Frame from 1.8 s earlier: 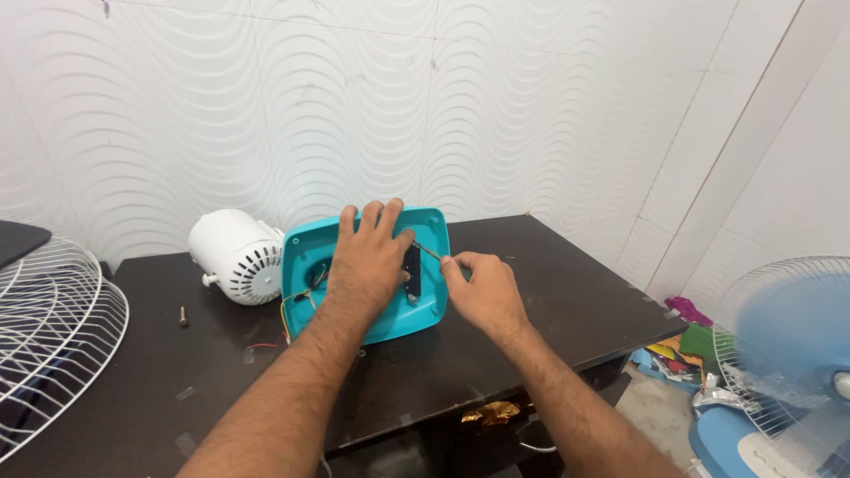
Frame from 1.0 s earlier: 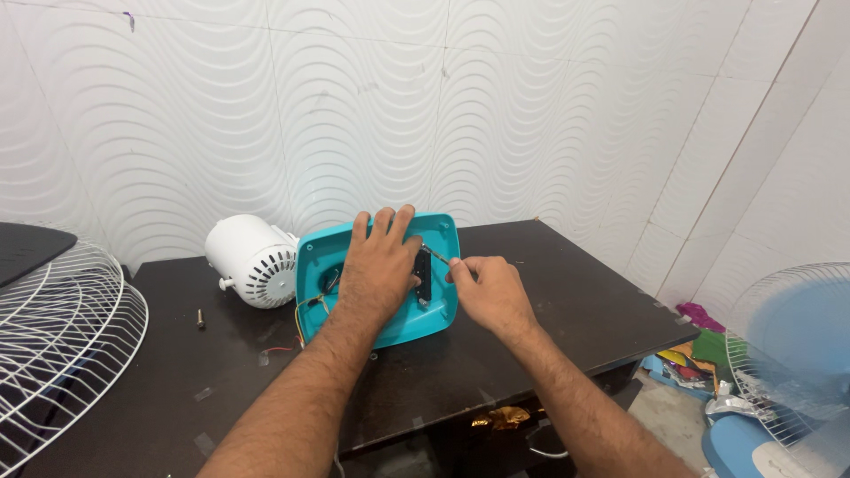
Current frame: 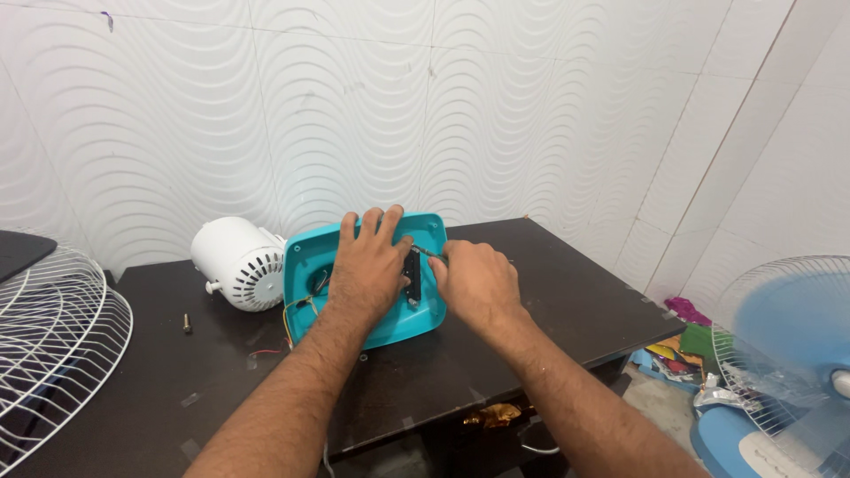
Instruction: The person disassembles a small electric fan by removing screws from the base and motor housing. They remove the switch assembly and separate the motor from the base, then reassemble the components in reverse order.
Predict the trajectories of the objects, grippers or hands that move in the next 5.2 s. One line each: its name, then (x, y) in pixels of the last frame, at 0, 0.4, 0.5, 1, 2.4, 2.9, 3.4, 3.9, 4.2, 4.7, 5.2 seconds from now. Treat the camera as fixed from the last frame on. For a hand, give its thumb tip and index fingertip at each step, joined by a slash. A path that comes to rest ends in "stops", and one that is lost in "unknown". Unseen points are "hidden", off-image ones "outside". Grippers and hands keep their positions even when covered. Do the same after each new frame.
teal fan base with white motor: (365, 281) (366, 282) (366, 282) (366, 282) (366, 281) (370, 283) (377, 281) stops
green-handled screwdriver: (433, 258) (433, 255) (432, 257) (436, 264) (444, 323) (443, 321) (413, 325) (416, 324) (416, 327) (416, 319) (420, 326)
left hand: (404, 284)/(405, 238) (405, 284)/(406, 237) (406, 284)/(405, 238) (404, 283)/(403, 237) (416, 329)/(408, 309) (355, 285)/(331, 256) (348, 318)/(317, 308) (350, 318)/(322, 307) (349, 317)/(324, 304) stops
right hand: (430, 262)/(448, 267) (434, 261)/(449, 279) (433, 256)/(436, 286) (445, 254)/(429, 278) (445, 325)/(445, 330) (441, 322)/(439, 323) (413, 324)/(417, 323) (419, 322)/(420, 325) (421, 327)/(421, 337) (426, 312)/(424, 345) (429, 324)/(423, 352)

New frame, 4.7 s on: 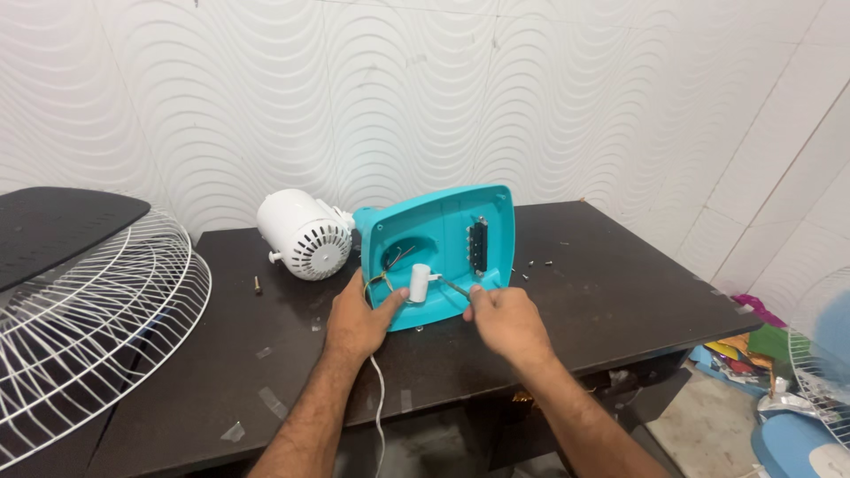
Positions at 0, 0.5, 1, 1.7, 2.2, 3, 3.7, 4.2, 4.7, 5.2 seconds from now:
green-handled screwdriver: (466, 293) (470, 301) (467, 291) (460, 291) (470, 294) (457, 294) (457, 284) stops
right hand: (477, 288)/(473, 319) (479, 299)/(471, 326) (478, 286)/(474, 320) (457, 300)/(477, 306) (479, 288)/(474, 308) (457, 303)/(462, 324) (461, 294)/(473, 304) (463, 287)/(471, 300) (463, 289)/(463, 304) (473, 298)/(474, 297)

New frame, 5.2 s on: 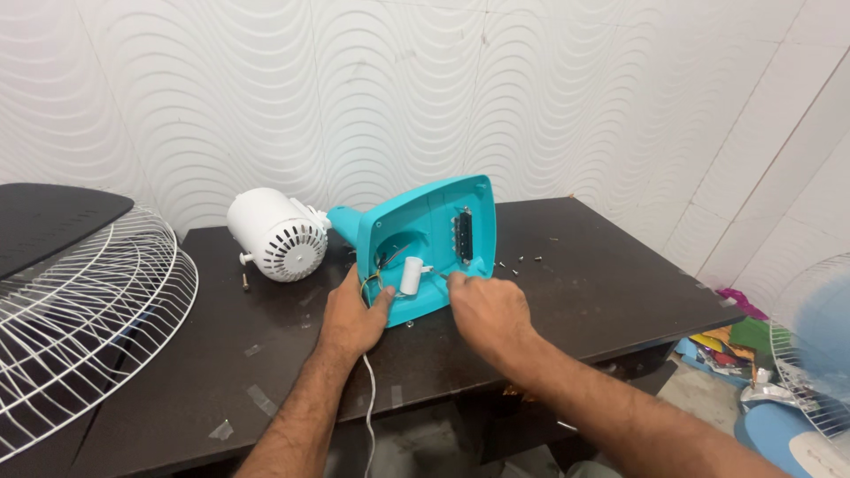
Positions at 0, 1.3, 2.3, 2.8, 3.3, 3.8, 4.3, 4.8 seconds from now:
right hand: (465, 296)/(467, 295) (455, 282)/(453, 303) (446, 283)/(441, 301) (458, 289)/(458, 288) (441, 276)/(448, 297) (445, 276)/(449, 297) (442, 278)/(449, 297) (438, 276)/(440, 296)

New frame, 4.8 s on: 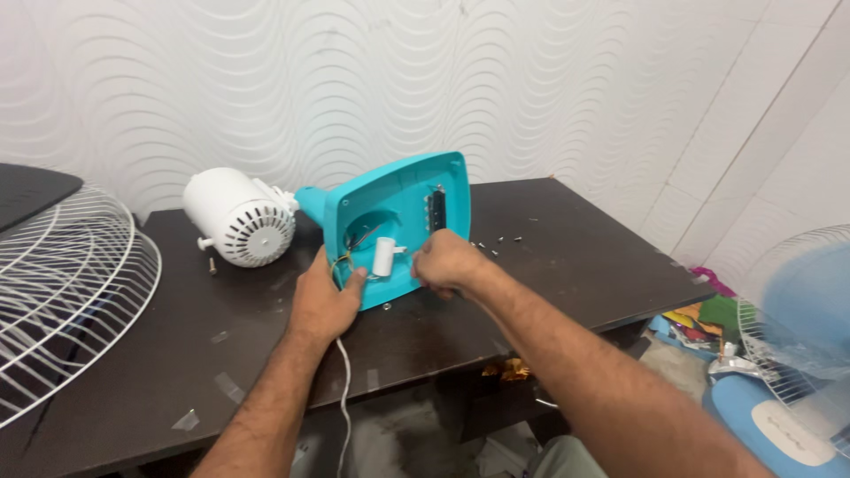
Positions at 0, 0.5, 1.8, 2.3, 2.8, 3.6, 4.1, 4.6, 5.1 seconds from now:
teal fan base with white motor: (393, 230) (398, 228) (398, 231) (399, 231) (398, 231) (399, 232) (401, 232) (404, 215) (407, 222)
green-handled screwdriver: (413, 258) (416, 254) (424, 247) (416, 244) (415, 243) (413, 241) (416, 240) (425, 244) (431, 249)
right hand: (414, 257)/(416, 277) (420, 263)/(427, 281) (405, 246)/(419, 258) (407, 249)/(420, 253) (408, 249)/(421, 251) (408, 253)/(422, 252) (409, 251)/(424, 250) stops

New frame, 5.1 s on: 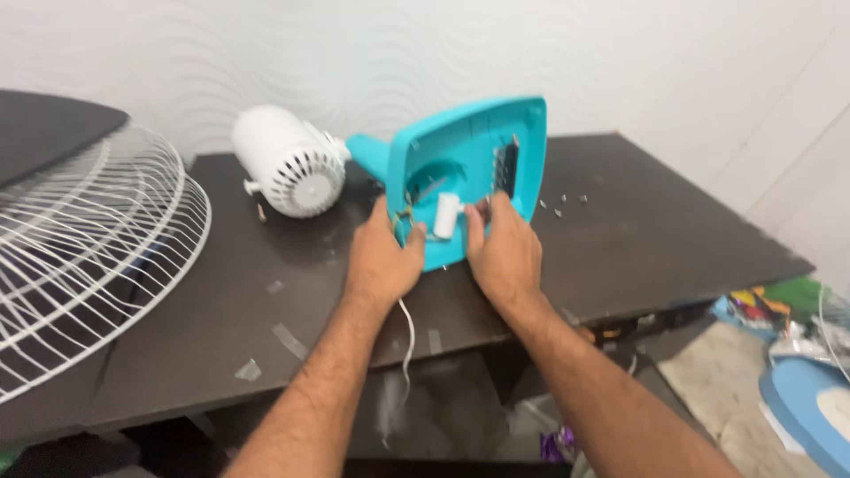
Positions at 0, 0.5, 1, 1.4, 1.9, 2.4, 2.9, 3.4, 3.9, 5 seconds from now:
teal fan base with white motor: (462, 182) (466, 185) (464, 190) (463, 191) (453, 190) (453, 185) (454, 188) (452, 194) (449, 193) (453, 187)
green-handled screwdriver: (487, 212) (490, 215) (488, 219) (492, 213) (484, 214) (483, 211) (483, 213) (481, 219) (475, 225) (470, 238)
white cylindrical capacitor: (446, 215) (446, 215) (446, 215) (446, 215) (446, 215) (446, 215) (446, 215) (446, 215) (438, 222) (441, 239)
left hand: (422, 225)/(403, 198) (422, 231)/(406, 208) (422, 233)/(406, 208) (421, 234)/(405, 211) (414, 233)/(395, 207) (416, 232)/(399, 203) (414, 232)/(397, 204) (413, 235)/(397, 211) (410, 236)/(395, 211) (435, 241)/(420, 200)
right hand: (468, 210)/(484, 210) (472, 215)/(482, 213) (472, 218)/(484, 218) (468, 216)/(483, 218) (461, 216)/(478, 220) (467, 219)/(474, 211) (465, 214)/(478, 212) (464, 218)/(475, 217) (462, 222)/(471, 233) (449, 224)/(450, 238)

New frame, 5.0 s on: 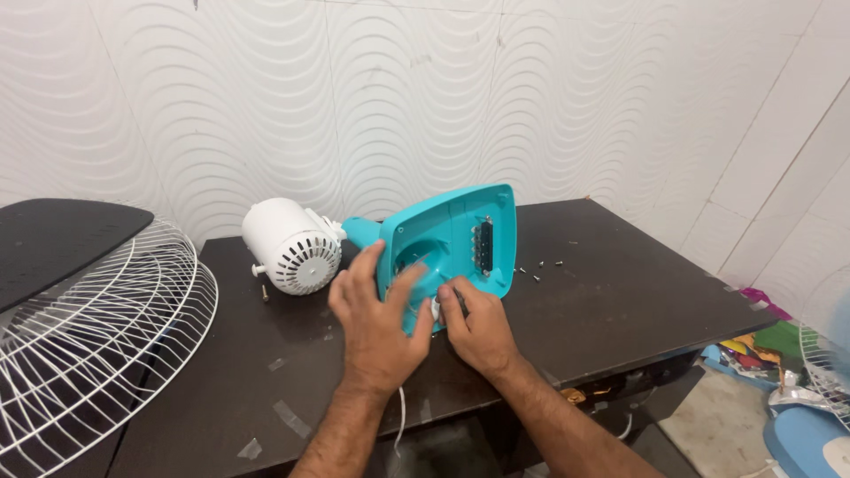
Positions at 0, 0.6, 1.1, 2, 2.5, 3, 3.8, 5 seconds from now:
teal fan base with white motor: (442, 258) (444, 259) (444, 259) (433, 267) (431, 272) (425, 263) stops
green-handled screwdriver: (461, 301) (459, 309) (570, 264) (565, 284) (530, 284) (506, 291) (513, 297) (503, 301)
left hand: (428, 306)/(414, 271) (429, 307)/(428, 294) (406, 306)/(405, 259) (387, 298)/(374, 251) (480, 325)/(476, 289) (475, 325)/(472, 304) (477, 326)/(474, 291) (471, 330)/(470, 298)
right hand: (441, 290)/(443, 302) (439, 296)/(438, 300) (552, 266)/(562, 270) (567, 273)/(548, 277) (532, 285)/(511, 286) (502, 297)/(499, 290) (513, 295)/(509, 295) (505, 303)/(506, 307)

